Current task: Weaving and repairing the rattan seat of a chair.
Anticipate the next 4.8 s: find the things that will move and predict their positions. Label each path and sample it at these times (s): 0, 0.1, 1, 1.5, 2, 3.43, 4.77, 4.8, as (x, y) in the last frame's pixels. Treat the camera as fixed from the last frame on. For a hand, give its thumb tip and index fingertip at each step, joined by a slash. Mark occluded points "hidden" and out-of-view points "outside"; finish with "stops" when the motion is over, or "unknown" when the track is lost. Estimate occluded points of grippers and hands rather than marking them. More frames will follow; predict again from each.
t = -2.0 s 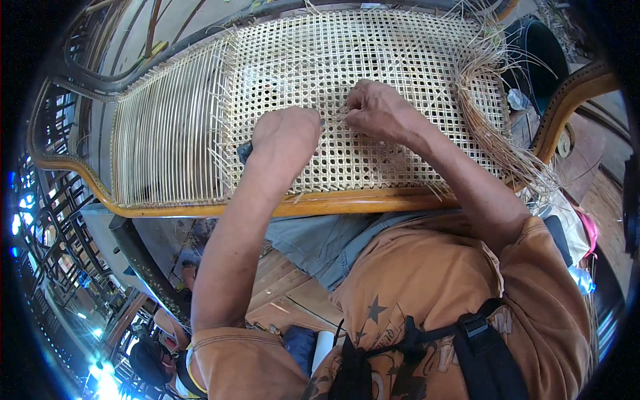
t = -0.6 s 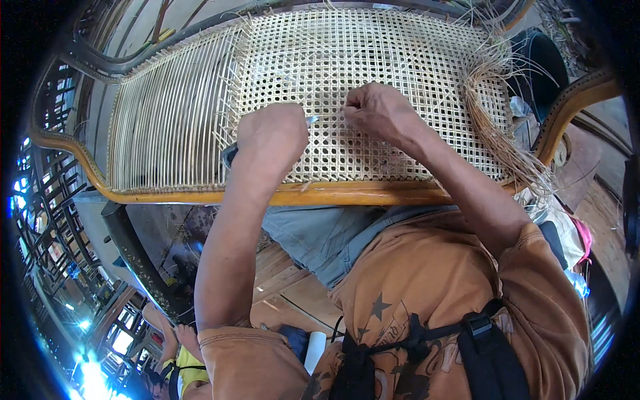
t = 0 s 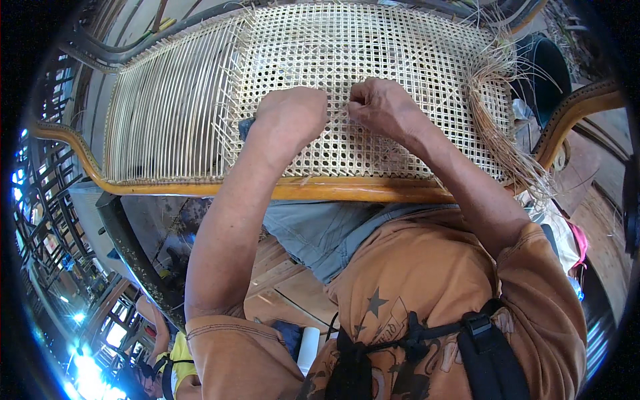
small knife with dark wrapped handle: (247, 128) (249, 132) (234, 152) (268, 148) (301, 124) (298, 120) (272, 135) (280, 133)
thin rattan weaving strand: (338, 108) (340, 109) (314, 116) (297, 131) (337, 50) (324, 116) (287, 133) (293, 131)
left hand: (318, 116)/(306, 116) (319, 119)/(307, 120) (309, 117)/(291, 124) (270, 146)/(254, 155) (309, 131)/(318, 124) (292, 123)/(280, 127) (268, 138)/(248, 146) (272, 137)/(252, 145)
right hand: (352, 108)/(356, 108) (352, 106)/(355, 109) (342, 118)/(332, 110) (343, 101)/(338, 98) (371, 95)/(371, 87) (340, 116)/(342, 114) (305, 113)/(312, 114) (308, 121)/(316, 123)

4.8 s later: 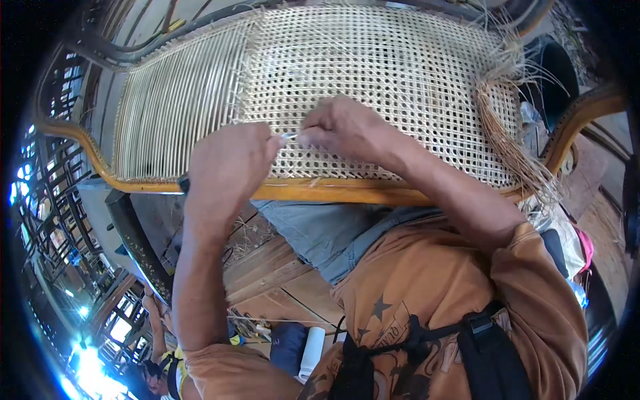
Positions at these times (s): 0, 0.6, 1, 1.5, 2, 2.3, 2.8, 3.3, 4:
small knife with dark wrapped handle: (284, 138) (237, 151) (221, 158) (261, 161) (221, 163) (237, 168) (240, 175) (238, 174) (190, 210)
thin rattan weaving strand: (297, 136) (329, 132) (311, 130) (280, 146) (316, 143) (324, 139) (322, 135) (321, 135) (296, 143)
left hand: (276, 142)/(257, 150) (310, 141)/(297, 142) (296, 134)/(280, 138) (258, 160)/(241, 170) (291, 146)/(282, 149) (295, 150)/(294, 151) (294, 149)/(296, 147) (295, 148)/(290, 147) (262, 164)/(243, 173)
right hand: (312, 126)/(320, 127) (343, 130)/(343, 129) (334, 125)/(328, 118) (312, 127)/(310, 122) (331, 140)/(337, 137) (334, 139)/(343, 134) (334, 132)/(343, 131) (333, 133)/(342, 132) (335, 115)/(332, 103)

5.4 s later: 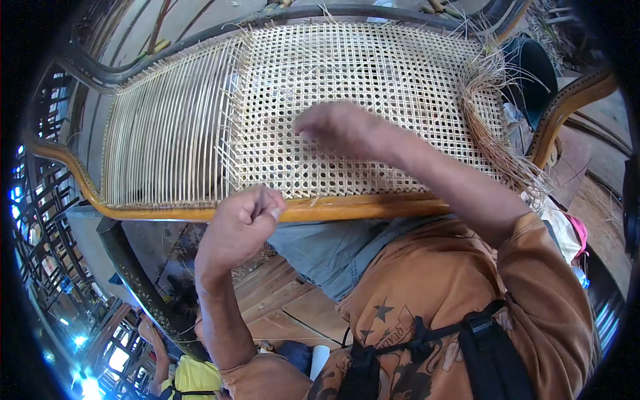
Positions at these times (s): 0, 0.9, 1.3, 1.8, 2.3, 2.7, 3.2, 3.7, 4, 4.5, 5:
small knife with dark wrapped handle: (268, 208) (224, 175) (214, 186) (201, 201) (214, 195) (211, 179) (268, 159) (271, 170) (264, 186) (255, 198) (195, 194)
thin rattan weaving strand: (292, 165) (312, 155) (304, 162) (300, 172) (302, 168) (295, 170) (299, 161) (291, 160) (299, 161) (272, 173) (286, 180)
left hand: (272, 210)/(270, 216) (282, 166)/(275, 168) (294, 171)/(273, 170) (271, 177)/(253, 181) (284, 178)/(271, 179) (281, 169)/(265, 168) (269, 175)/(252, 170) (260, 188)/(251, 183) (258, 202)/(248, 204) (252, 210)/(246, 213) (255, 177)/(249, 181)
right hand: (308, 142)/(302, 136) (323, 157)/(327, 155) (317, 157)/(316, 150) (305, 166)/(315, 167) (315, 168)/(317, 166) (304, 167)/(305, 155) (311, 161)/(302, 151) (303, 161)/(295, 154) (309, 157)/(305, 149) (283, 174)/(282, 168) (296, 176)/(308, 171)

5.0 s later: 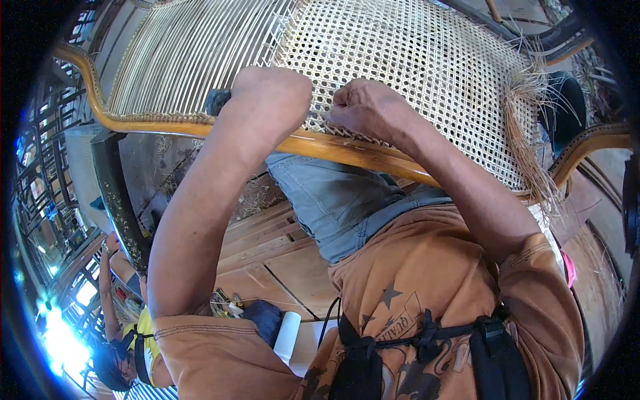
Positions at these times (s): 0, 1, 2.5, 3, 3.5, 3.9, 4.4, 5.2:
small knife with dark wrapped handle: (218, 102) (231, 117) (218, 104) (222, 102) (221, 103) (220, 104) (209, 108) (286, 127)
thin rattan weaving strand: (321, 115) (325, 117) (318, 119) (317, 116) (316, 117) (317, 119) (309, 122) (305, 122)
left hand: (291, 100)/(281, 105) (308, 115)/(294, 110) (284, 104)/(280, 105) (287, 104)/(282, 106) unknown
right hand: (332, 114)/(344, 114) (337, 114)/(345, 113) (328, 122)/(335, 121) (327, 116)/(327, 112) (328, 116)/(325, 116) (329, 115)/(326, 116) (327, 117)/(323, 117) (317, 118)/(319, 113)

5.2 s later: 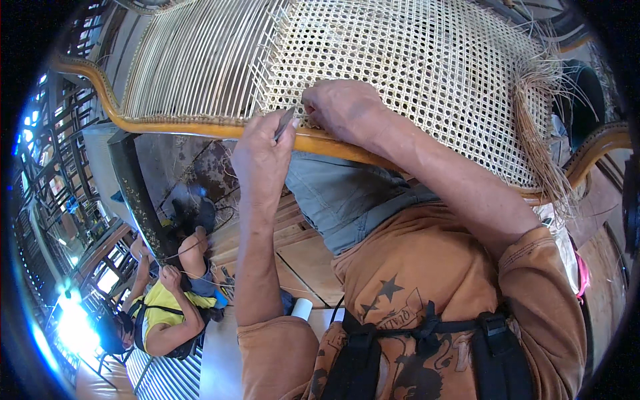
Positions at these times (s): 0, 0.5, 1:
left hand: (289, 121)/(284, 112) (284, 135)/(281, 119) (280, 137)/(276, 130)

